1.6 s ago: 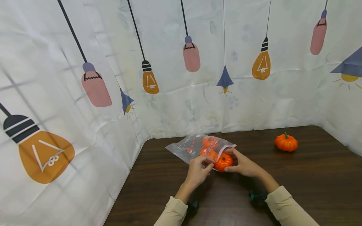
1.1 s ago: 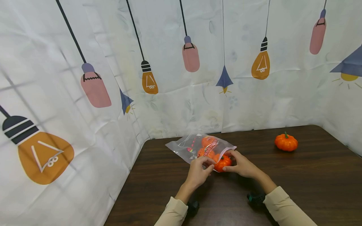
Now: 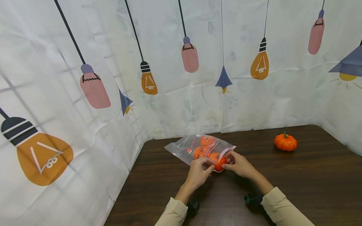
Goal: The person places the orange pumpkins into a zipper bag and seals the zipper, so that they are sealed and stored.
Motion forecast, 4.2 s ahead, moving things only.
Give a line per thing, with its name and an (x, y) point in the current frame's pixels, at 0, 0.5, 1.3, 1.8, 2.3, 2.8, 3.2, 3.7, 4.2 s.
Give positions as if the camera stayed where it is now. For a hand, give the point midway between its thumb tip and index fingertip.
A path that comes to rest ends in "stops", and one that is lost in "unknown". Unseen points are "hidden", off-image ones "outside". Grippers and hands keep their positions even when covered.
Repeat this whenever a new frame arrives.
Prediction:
small orange pumpkin: (218, 162) (213, 159) (208, 157) stops
small orange pumpkin: (201, 153) (196, 152) (192, 150) stops
right hand: (219, 164) (216, 166) (218, 164) (230, 154) (247, 145) (268, 139) (286, 138) (292, 140) (290, 140)

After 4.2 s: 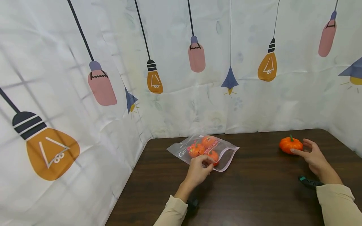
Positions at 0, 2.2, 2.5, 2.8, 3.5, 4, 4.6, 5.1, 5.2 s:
small orange pumpkin: (291, 145) (290, 147) (285, 144) (281, 141) (266, 141) (253, 146) (242, 155) (236, 161) (234, 161)
right hand: (297, 144) (290, 146) (286, 145) (282, 143) (267, 142) (253, 147) (241, 155) (234, 160) (233, 161)

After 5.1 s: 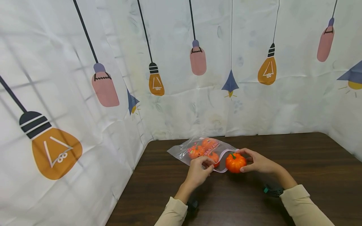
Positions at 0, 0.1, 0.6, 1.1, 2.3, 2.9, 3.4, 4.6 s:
small orange pumpkin: (212, 159) (212, 159) (212, 159) (212, 159) (212, 159) (212, 159) (201, 156) (201, 158)
small orange pumpkin: (236, 163) (234, 163) (230, 162) (230, 160) (222, 158) (219, 154) (218, 152) (215, 151)
small orange pumpkin: (196, 152) (196, 152) (196, 152) (196, 152) (196, 152) (196, 152) (187, 150) (186, 153)
small orange pumpkin: (209, 144) (209, 144) (209, 144) (209, 144) (209, 144) (209, 144) (205, 145) (200, 146)
left hand: (209, 168) (209, 168) (210, 168) (210, 168) (210, 168) (211, 168) (213, 171) (218, 177)
right hand: (234, 163) (233, 163) (228, 162) (229, 161) (224, 164) (220, 165) (218, 166) (226, 156)

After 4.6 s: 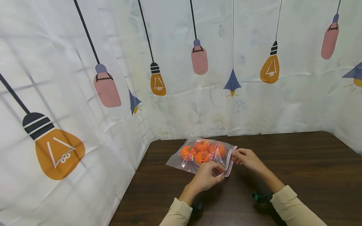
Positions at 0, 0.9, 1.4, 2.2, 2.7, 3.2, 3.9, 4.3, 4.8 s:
right hand: (228, 156) (230, 161) (232, 161) (231, 165) (229, 175) (227, 177) stops

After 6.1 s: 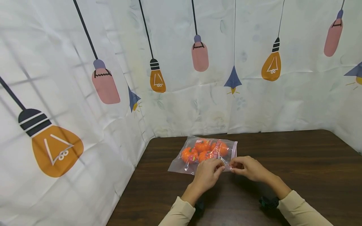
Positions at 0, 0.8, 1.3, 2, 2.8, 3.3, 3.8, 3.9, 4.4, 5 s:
clear plastic zipper bag: (205, 154) (205, 155) (206, 156) (205, 156) (207, 156) (208, 156) (213, 155) (214, 155) (220, 154) (222, 154)
small orange pumpkin: (206, 157) (206, 157) (206, 157) (206, 157) (210, 159) (211, 159) (215, 158) (217, 158) (222, 158) (223, 157)
small orange pumpkin: (220, 149) (220, 149) (220, 149) (220, 149) (222, 149) (224, 149) (230, 150) (232, 150) (238, 151) (241, 152)
small orange pumpkin: (189, 155) (189, 155) (189, 155) (189, 155) (193, 159) (194, 159) (198, 157) (200, 157) (205, 154) (207, 152)
small orange pumpkin: (203, 146) (203, 146) (203, 146) (203, 146) (205, 148) (206, 148) (212, 148) (213, 148) (219, 146) (221, 145)
right hand: (226, 172) (229, 170) (228, 168) (230, 166) (232, 166) (233, 165) (239, 161) (240, 160) (245, 157) (251, 155)

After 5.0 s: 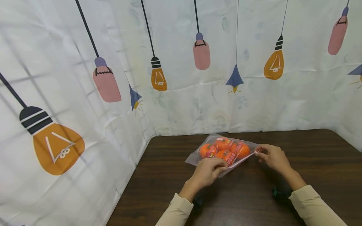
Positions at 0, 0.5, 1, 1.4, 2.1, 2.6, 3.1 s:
left hand: (223, 171) (221, 170) (221, 169) (219, 168) (222, 171) (228, 176) (226, 175)
right hand: (252, 154) (255, 154) (259, 153) (263, 152) (263, 155) (262, 155) (257, 154)

